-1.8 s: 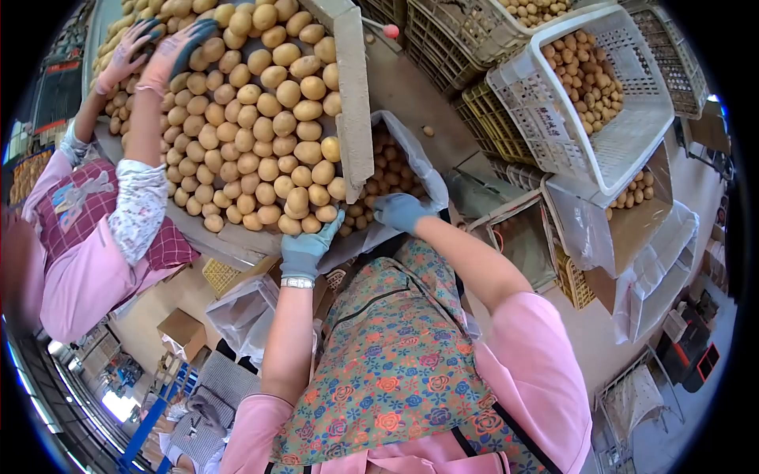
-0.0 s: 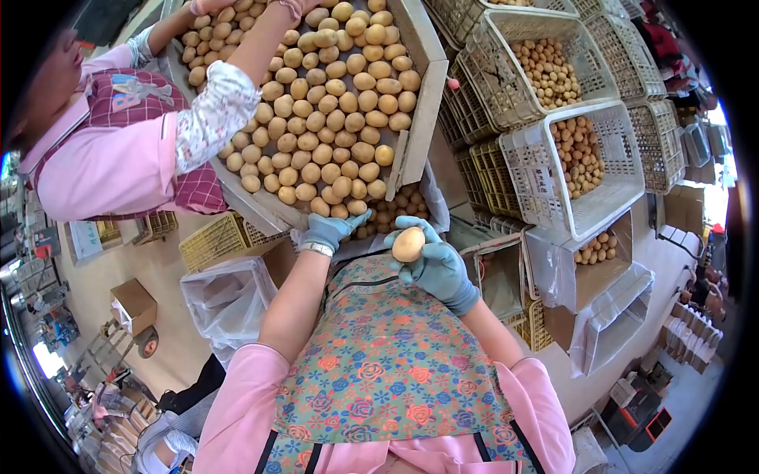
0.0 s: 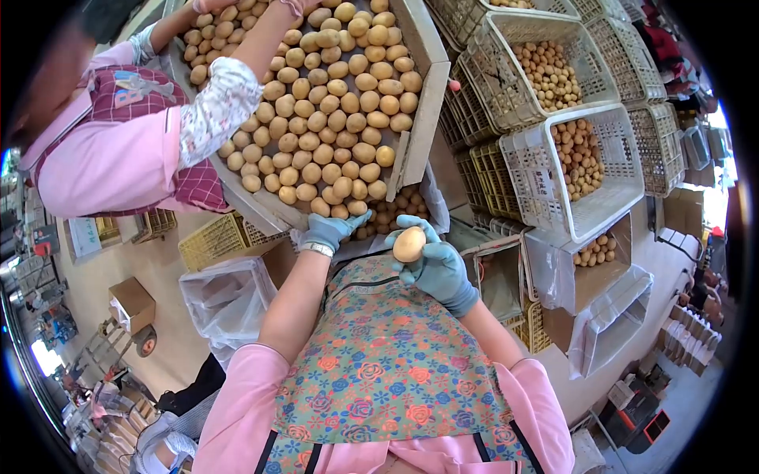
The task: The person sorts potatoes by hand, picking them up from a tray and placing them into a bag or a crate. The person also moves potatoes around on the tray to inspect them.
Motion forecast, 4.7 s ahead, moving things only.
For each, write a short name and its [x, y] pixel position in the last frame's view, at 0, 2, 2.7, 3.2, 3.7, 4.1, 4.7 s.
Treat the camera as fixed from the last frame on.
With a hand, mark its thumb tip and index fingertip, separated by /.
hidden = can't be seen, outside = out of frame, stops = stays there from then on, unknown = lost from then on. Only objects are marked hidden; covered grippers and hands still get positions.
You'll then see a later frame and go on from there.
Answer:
left hand: [356, 198]/[346, 184] [329, 218]/[328, 197] [310, 218]/[330, 201] [313, 219]/[330, 202] [327, 207]/[333, 188] [321, 206]/[332, 187] [316, 213]/[332, 194]
right hand: [426, 244]/[399, 221] [312, 212]/[293, 196] [345, 229]/[325, 209] [322, 201]/[312, 182] [342, 144]/[328, 133] [362, 162]/[370, 139] [353, 223]/[342, 210]

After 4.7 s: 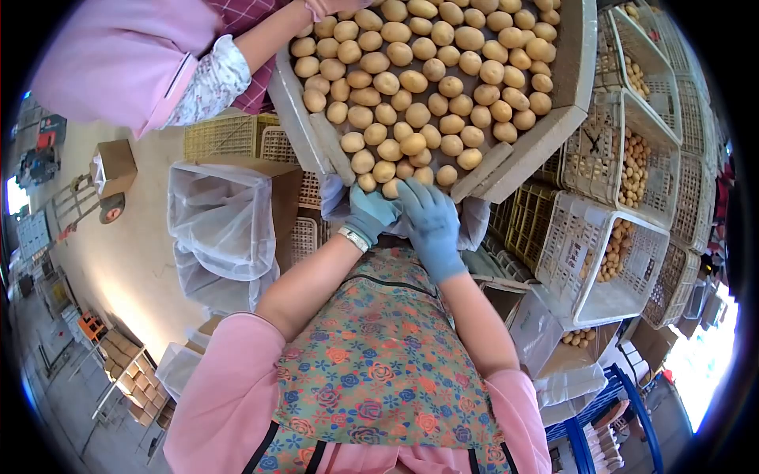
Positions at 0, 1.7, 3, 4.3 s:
right hand: [411, 208]/[407, 188] [389, 185]/[384, 163] [456, 194]/[456, 168] [443, 163]/[463, 132]

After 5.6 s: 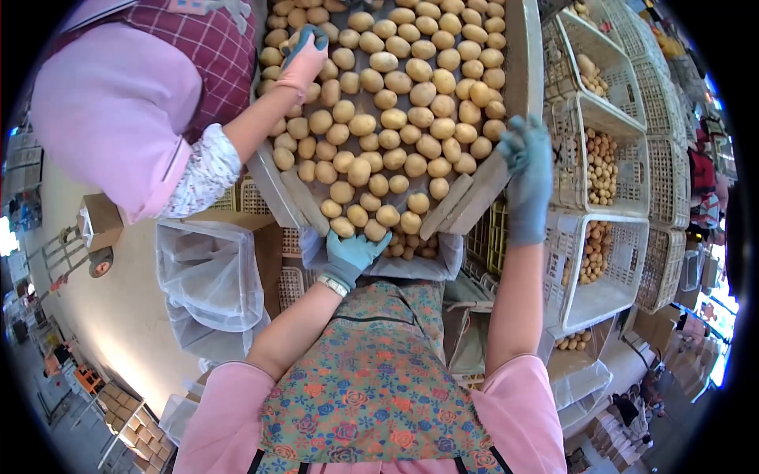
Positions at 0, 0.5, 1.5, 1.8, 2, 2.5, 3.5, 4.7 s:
left hand: [340, 216]/[365, 202] [342, 223]/[360, 213] [341, 220]/[366, 207] [365, 227]/[369, 207] [368, 228]/[364, 211] [345, 220]/[376, 215] [337, 216]/[364, 204] [341, 215]/[367, 202]
right hand: [523, 138]/[517, 119] [385, 177]/[405, 147] [430, 222]/[423, 208] [344, 214]/[337, 191] [345, 217]/[338, 190] [374, 227]/[368, 220] [403, 231]/[400, 219] [376, 250]/[373, 235]

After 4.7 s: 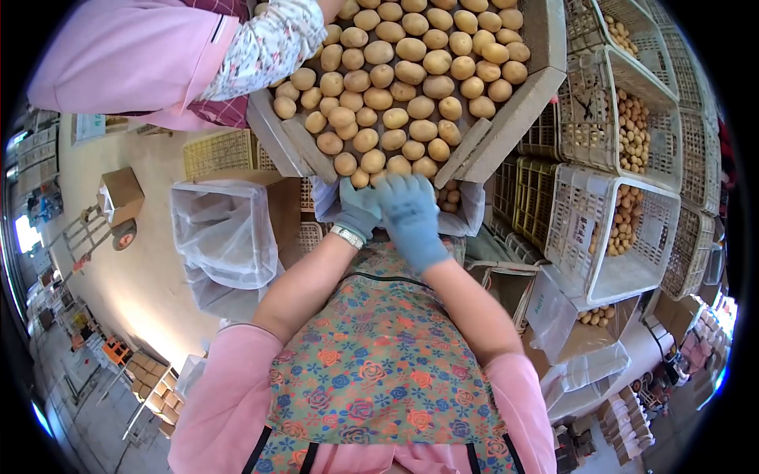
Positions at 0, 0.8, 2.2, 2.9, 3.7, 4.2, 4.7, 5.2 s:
round tan potato: hidden hidden [421, 176] [366, 194] hidden hidden hidden hidden
left hand: [349, 163]/[379, 149] [343, 170]/[372, 155] [385, 186]/[389, 177] [373, 185]/[381, 174] [343, 169]/[360, 166] [346, 163]/[380, 151] [389, 174]/[384, 151] [376, 161]/[388, 146]
right hand: [384, 199]/[381, 183] [376, 179]/[364, 153] [436, 177]/[417, 173] [360, 208]/[373, 169] [502, 236]/[508, 223] [402, 124]/[402, 115] [449, 229]/[450, 210] [447, 247]/[453, 226]

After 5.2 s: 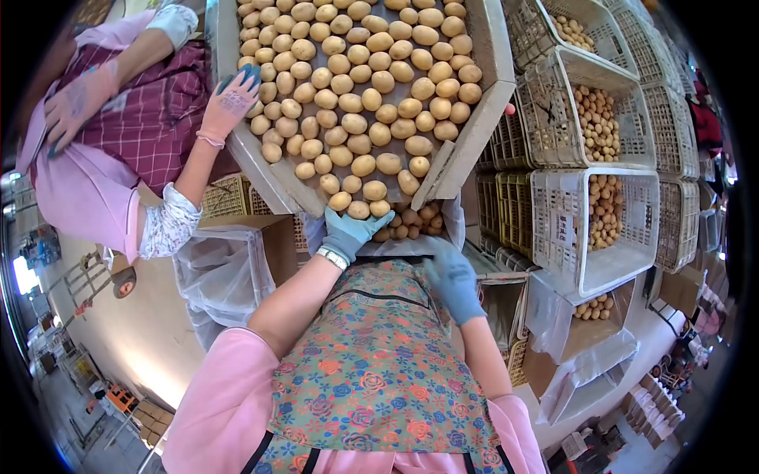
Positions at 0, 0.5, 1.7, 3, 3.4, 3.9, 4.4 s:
tan oval potato: [419, 146] [416, 145] [526, 172] hidden hidden hidden hidden
left hand: [355, 193]/[365, 179] [333, 196]/[363, 182] [391, 205]/[371, 178] [343, 186]/[369, 172] [338, 196]/[364, 182] [338, 197]/[364, 185] [350, 199]/[367, 186]
right hand: [430, 263]/[433, 242] [386, 178]/[386, 157] [533, 175]/[529, 174] [358, 212]/[354, 193] [407, 166]/[418, 163] [418, 218]/[407, 206] [385, 214]/[393, 190]

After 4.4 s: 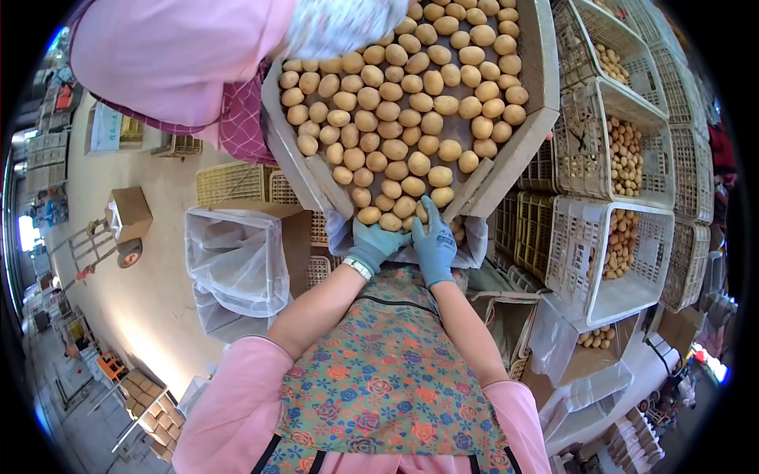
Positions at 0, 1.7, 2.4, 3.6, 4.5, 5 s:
left hand: [384, 204]/[399, 192] [411, 217]/[400, 190] [357, 205]/[385, 196] [364, 206]/[388, 192] [394, 211]/[398, 190] [373, 203]/[395, 191]
right hand: [415, 223]/[426, 200] [605, 349]/[608, 334] [397, 216]/[378, 195] [393, 201]/[401, 179] [446, 197]/[455, 165] [436, 250]/[436, 235]

